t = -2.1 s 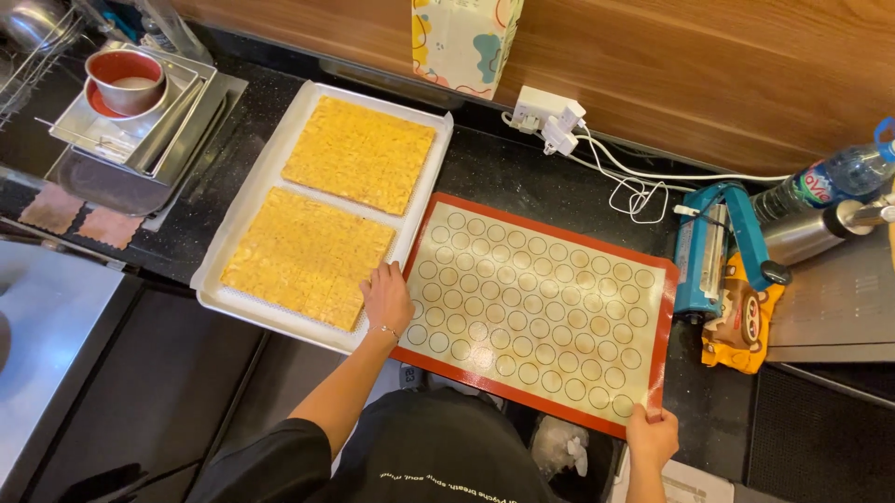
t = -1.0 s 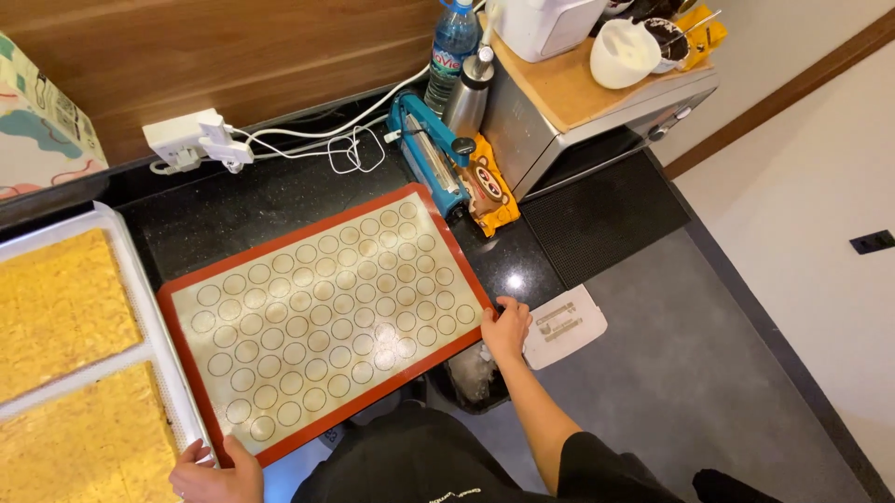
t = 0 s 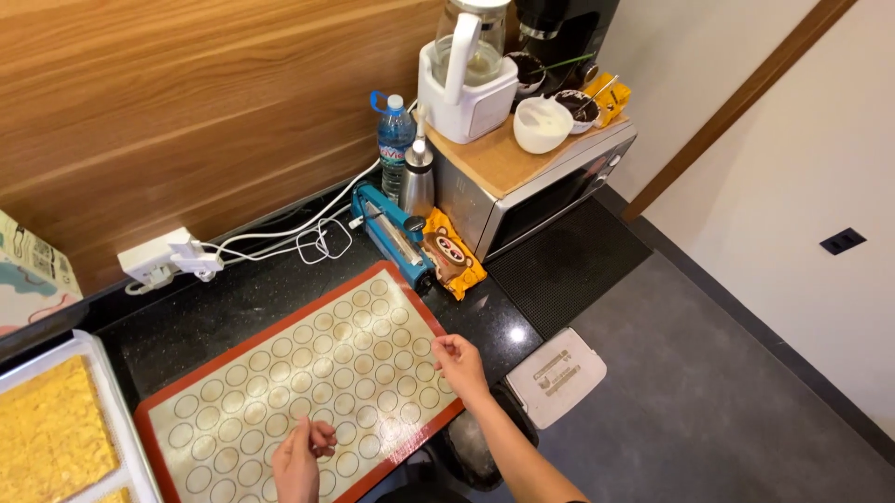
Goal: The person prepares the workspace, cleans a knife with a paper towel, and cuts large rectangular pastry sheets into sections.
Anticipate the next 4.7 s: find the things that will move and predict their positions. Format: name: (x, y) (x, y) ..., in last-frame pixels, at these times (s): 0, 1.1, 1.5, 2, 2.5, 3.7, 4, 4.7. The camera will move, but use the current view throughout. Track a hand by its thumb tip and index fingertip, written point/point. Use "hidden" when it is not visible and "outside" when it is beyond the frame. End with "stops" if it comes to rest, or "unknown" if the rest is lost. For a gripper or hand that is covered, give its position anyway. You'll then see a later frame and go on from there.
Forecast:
lined baking tray with two pastry sheets: (59, 447) (59, 447) (59, 447) (59, 447) (59, 447) (59, 447) (59, 447) outside
left hand: (301, 419)/(321, 446) (232, 477)/(234, 477) outside/(248, 477) (249, 482)/(271, 468) outside/(262, 483) outside outside outside
right hand: (434, 344)/(432, 347) (380, 375)/(368, 376) (401, 385)/(393, 382) (407, 383)/(401, 380) (409, 389)/(402, 384) (317, 475)/(305, 479) outside outside

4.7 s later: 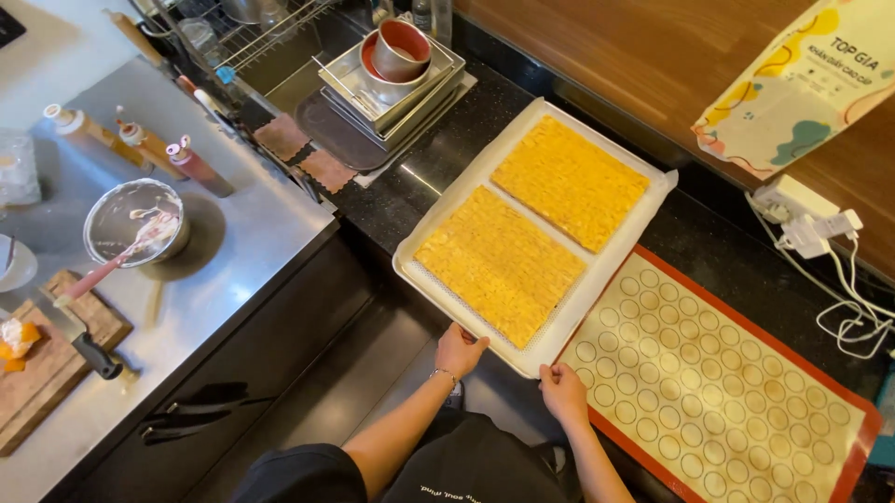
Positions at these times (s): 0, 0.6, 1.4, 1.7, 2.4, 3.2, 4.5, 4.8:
left hand: (489, 338)/(471, 340) (487, 339)/(471, 340) (422, 335)/(436, 344) (423, 329)/(434, 328) (523, 380)/(498, 384) (594, 392)/(586, 363) (666, 417)/(655, 386) (624, 389)/(619, 364)
right hand: (543, 365)/(543, 380) (544, 367)/(543, 381) (553, 376)/(549, 387) (556, 379)/(554, 373) (594, 421)/(593, 414) outside outside outside

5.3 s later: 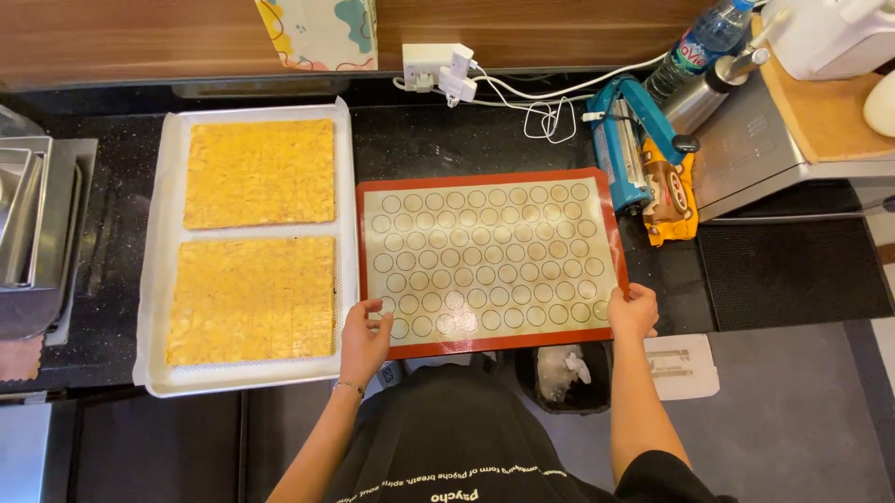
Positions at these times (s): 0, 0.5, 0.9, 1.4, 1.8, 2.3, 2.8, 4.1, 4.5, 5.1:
red-bordered silicone baking mat: (489, 260) (492, 259) (494, 258) (496, 262) (496, 262) (496, 262) (496, 262) (504, 263) (399, 254) (399, 254)
left hand: (388, 314)/(380, 303) (394, 323)/(383, 314) (364, 313)/(366, 310) (288, 352)/(277, 337) (210, 368)/(179, 366) (165, 363)/(152, 362) (152, 363)/(148, 348) (432, 341)/(429, 318) (373, 338)/(364, 323) (146, 471)/(107, 457)
right hand: (618, 290)/(631, 288) (619, 292)/(631, 289) (587, 285)/(603, 277) (482, 296)/(485, 281) (444, 305)/(446, 298) (356, 328)/(370, 322) (358, 331)/(365, 325) (613, 279)/(628, 280) (458, 243)/(469, 242) (196, 371)/(172, 372)

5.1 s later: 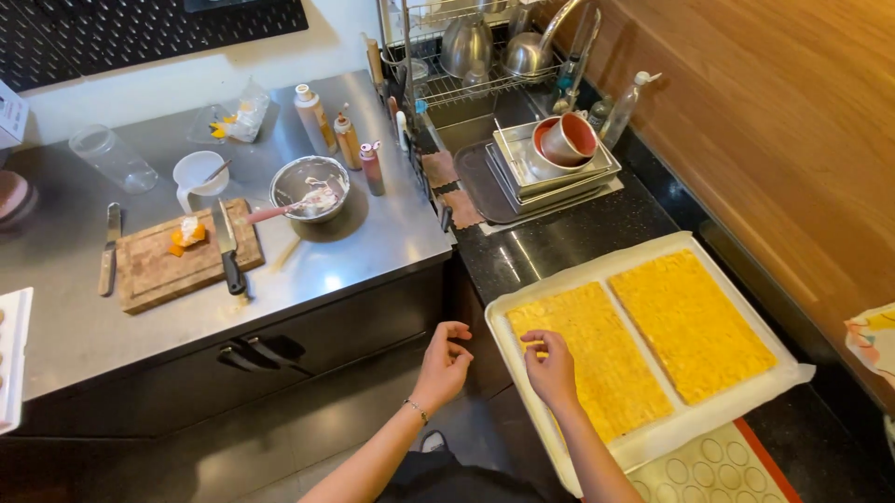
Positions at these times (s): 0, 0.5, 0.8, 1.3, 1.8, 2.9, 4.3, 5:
white paper towel: hidden hidden hidden (827, 370) (561, 157) (371, 136) (347, 74) (406, 115)
large white-handled chef's knife: hidden hidden hidden hidden hidden (402, 32) (436, 147) (403, 115)
left hand: (461, 361)/(466, 331) (366, 316)/(363, 314) (444, 251)/(443, 258) (561, 231)/(561, 238) (532, 150)/(539, 145) (346, 114)/(363, 132) (321, 56)/(336, 73) (371, 101)/(399, 101)
right hand: (529, 355)/(524, 339) (537, 203)/(537, 203) (806, 322)/(794, 325) (832, 371)/(858, 383) (539, 177)/(543, 176) outside (474, 207)/(481, 206) (443, 182)/(451, 181)

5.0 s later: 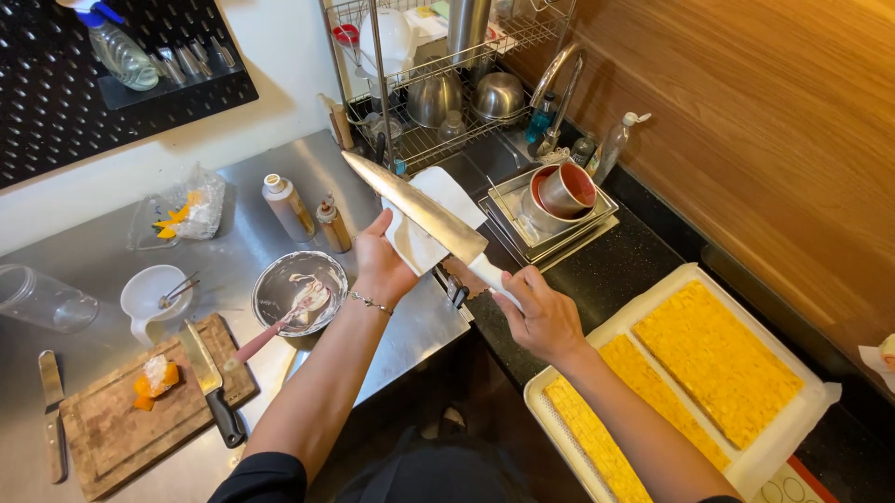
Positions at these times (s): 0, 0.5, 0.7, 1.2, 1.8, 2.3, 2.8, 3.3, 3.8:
white paper towel: (434, 217) (361, 174) (428, 211) (478, 246) (449, 218) (346, 176) (479, 236) (470, 241) (466, 261)
large white-handled chef's knife: (436, 224) (486, 239) (500, 205) (485, 183) (459, 227) (477, 259) (452, 174) (417, 179) (418, 185)
left hand: (392, 209)/(421, 200) (320, 172)/(348, 156) (410, 203)/(430, 202) (465, 225)/(478, 221) (457, 211)/(445, 206) (349, 167)/(334, 173) (464, 267)/(473, 241) (461, 239)/(458, 237) (431, 212)/(420, 217)
right hand: (498, 295)/(506, 291) (548, 313)/(562, 304) (550, 294)/(546, 295) (531, 281)/(519, 281) (534, 298)/(534, 303) (553, 313)/(555, 321) (477, 267)/(501, 251) (487, 253)/(470, 285) (488, 275)/(479, 303)

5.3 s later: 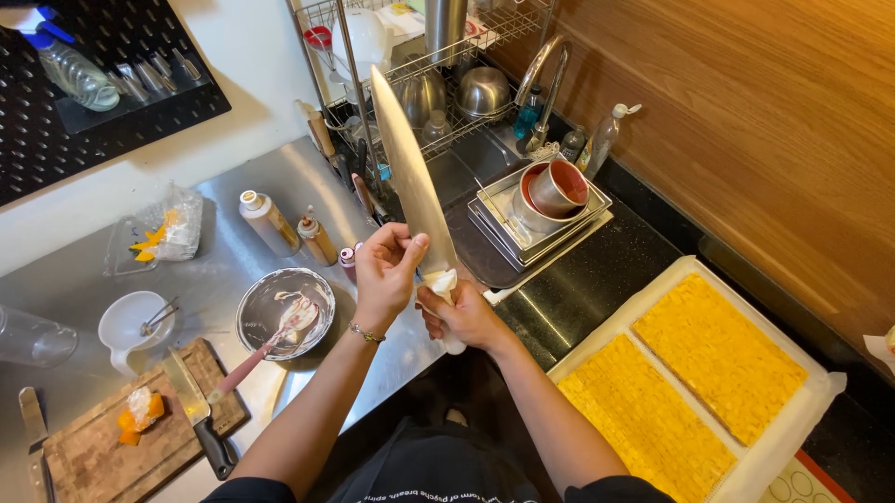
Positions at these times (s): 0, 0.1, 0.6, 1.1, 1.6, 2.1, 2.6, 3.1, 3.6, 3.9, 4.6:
white paper towel: (441, 286) (439, 286) (472, 343) (496, 293) (440, 281) (458, 265) (434, 243) (355, 210) (481, 294) (480, 289) (494, 290)
large white-handled chef's knife: (418, 203) (415, 207) (405, 194) (375, 198) (400, 205) (446, 192) (427, 226) (473, 267) (540, 210) (517, 212) (495, 210)
left hand: (423, 234)/(419, 242) (422, 233)/(419, 238) (415, 216)/(414, 221) (389, 220)/(387, 229) (422, 240)/(418, 242) (466, 280)/(453, 289) (425, 234)/(428, 249) (345, 206)/(351, 215) (484, 306)/(491, 299) (474, 291)/(474, 282) (504, 289)/(490, 285)
right hand: (415, 291)/(427, 313) (417, 298)/(429, 319) (470, 337)/(477, 353) (494, 296)/(491, 283) (439, 292)/(450, 263) (455, 285)/(476, 256) (455, 316)/(475, 293) (503, 353)/(512, 339) (543, 277)/(498, 280) (528, 286)/(494, 285) (512, 306)/(501, 304)

